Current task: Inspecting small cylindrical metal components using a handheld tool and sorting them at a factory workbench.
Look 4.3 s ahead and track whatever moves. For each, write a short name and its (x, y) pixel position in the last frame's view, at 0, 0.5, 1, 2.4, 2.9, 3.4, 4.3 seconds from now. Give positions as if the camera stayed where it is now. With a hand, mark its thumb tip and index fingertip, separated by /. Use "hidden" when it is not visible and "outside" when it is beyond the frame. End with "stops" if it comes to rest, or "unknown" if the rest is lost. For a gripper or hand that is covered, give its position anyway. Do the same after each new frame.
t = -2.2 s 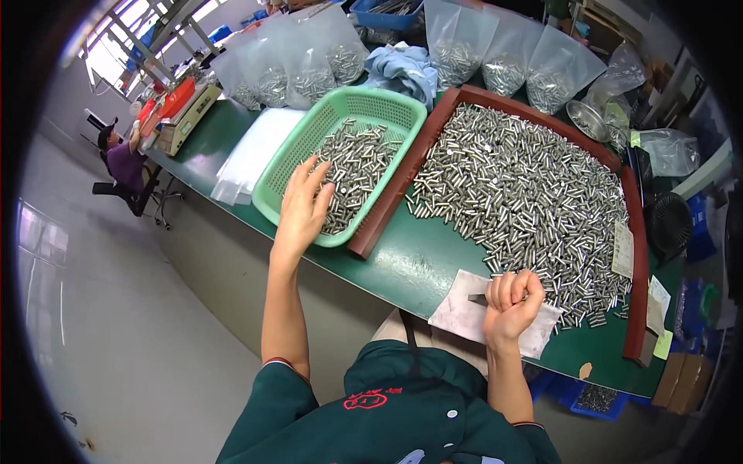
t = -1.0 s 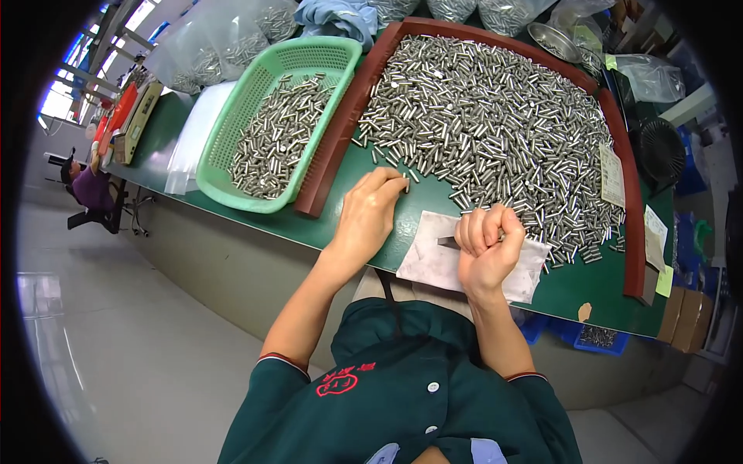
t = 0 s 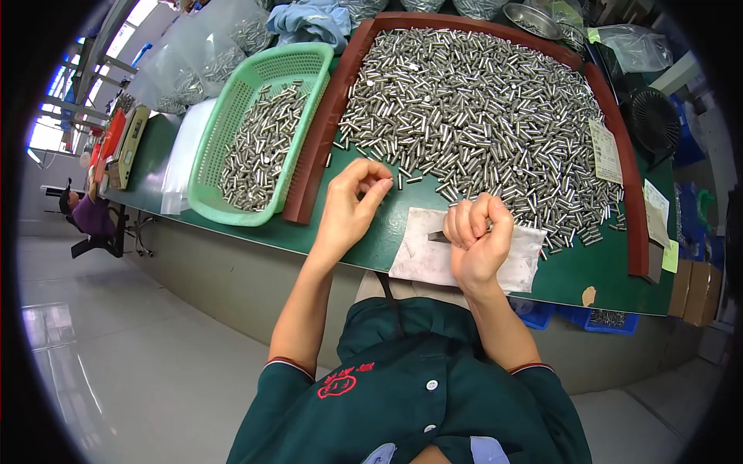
small steel cylinder: (381, 180) (383, 181) (394, 195) hidden (421, 234) (414, 219) (385, 189)
left hand: (383, 184)/(382, 179) (379, 180)/(383, 180) (387, 199)/(391, 196) unknown

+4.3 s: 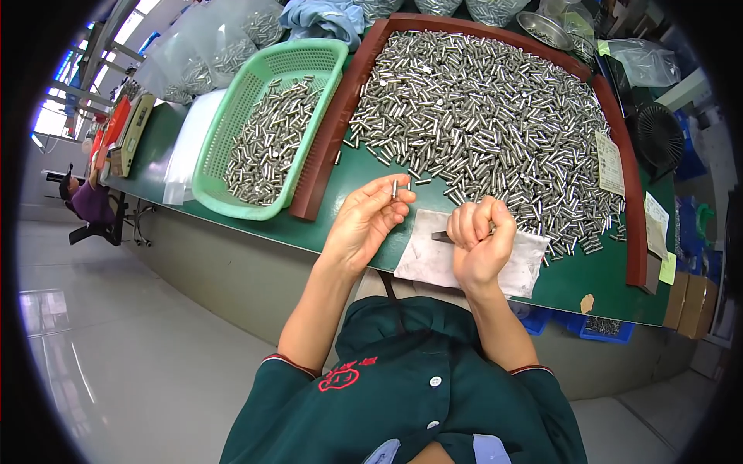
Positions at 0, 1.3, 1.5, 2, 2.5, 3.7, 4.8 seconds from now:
dark metal hand tool: hidden (445, 238) (448, 234) (445, 239) (444, 238) (450, 237) (470, 234)
small steel cylinder: (410, 183) (414, 209) (423, 237) (424, 239) hidden (423, 234) (388, 192)
left hand: (387, 186)/(402, 179) (405, 213)/(401, 212) (415, 240)/(409, 236) (415, 242)/(409, 240) unknown

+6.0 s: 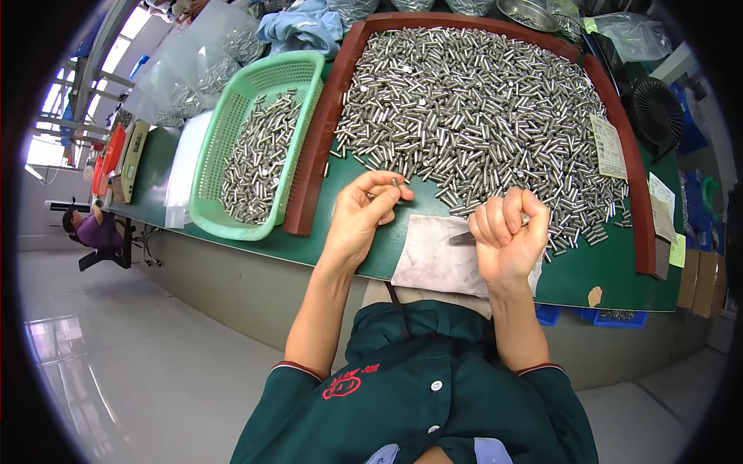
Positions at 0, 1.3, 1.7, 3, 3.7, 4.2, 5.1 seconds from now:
dark metal hand tool: (464, 239) (450, 236) (449, 237) hidden (444, 238) stops
small steel cylinder: (395, 183) (428, 238) (427, 238) (429, 239) (429, 237) (402, 217) hidden
left hand: (393, 190)/(397, 177) (415, 245)/(411, 242) (413, 244)/(410, 242) (414, 244)/(411, 244) (414, 244)/(412, 242) (391, 223)/(393, 211) (397, 189)/(395, 175)
right hand: (525, 192)/(515, 230) (503, 192)/(491, 229) (499, 192)/(489, 227) unknown

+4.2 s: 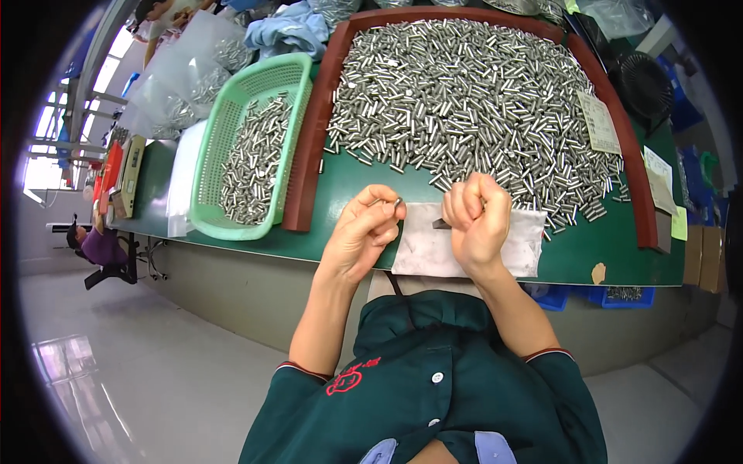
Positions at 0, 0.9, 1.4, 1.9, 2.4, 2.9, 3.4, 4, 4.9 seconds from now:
small steel cylinder: (396, 169) (397, 169) (396, 180) (396, 184) (423, 226) (424, 226) (423, 226) (423, 227) (385, 189)
left hand: (387, 209)/(389, 198) (392, 178)/(389, 164) (393, 183)/(393, 180) (389, 187)/(395, 183) (414, 232)/(409, 229) (413, 231)/(408, 229) (414, 231)/(408, 229) (413, 231)/(409, 231) (375, 187)/(388, 183)
right hand: (479, 178)/(476, 214) (481, 177)/(478, 213) (479, 177)/(477, 212) (481, 179)/(478, 214) (496, 175)/(485, 210) (484, 174)/(477, 208) unknown

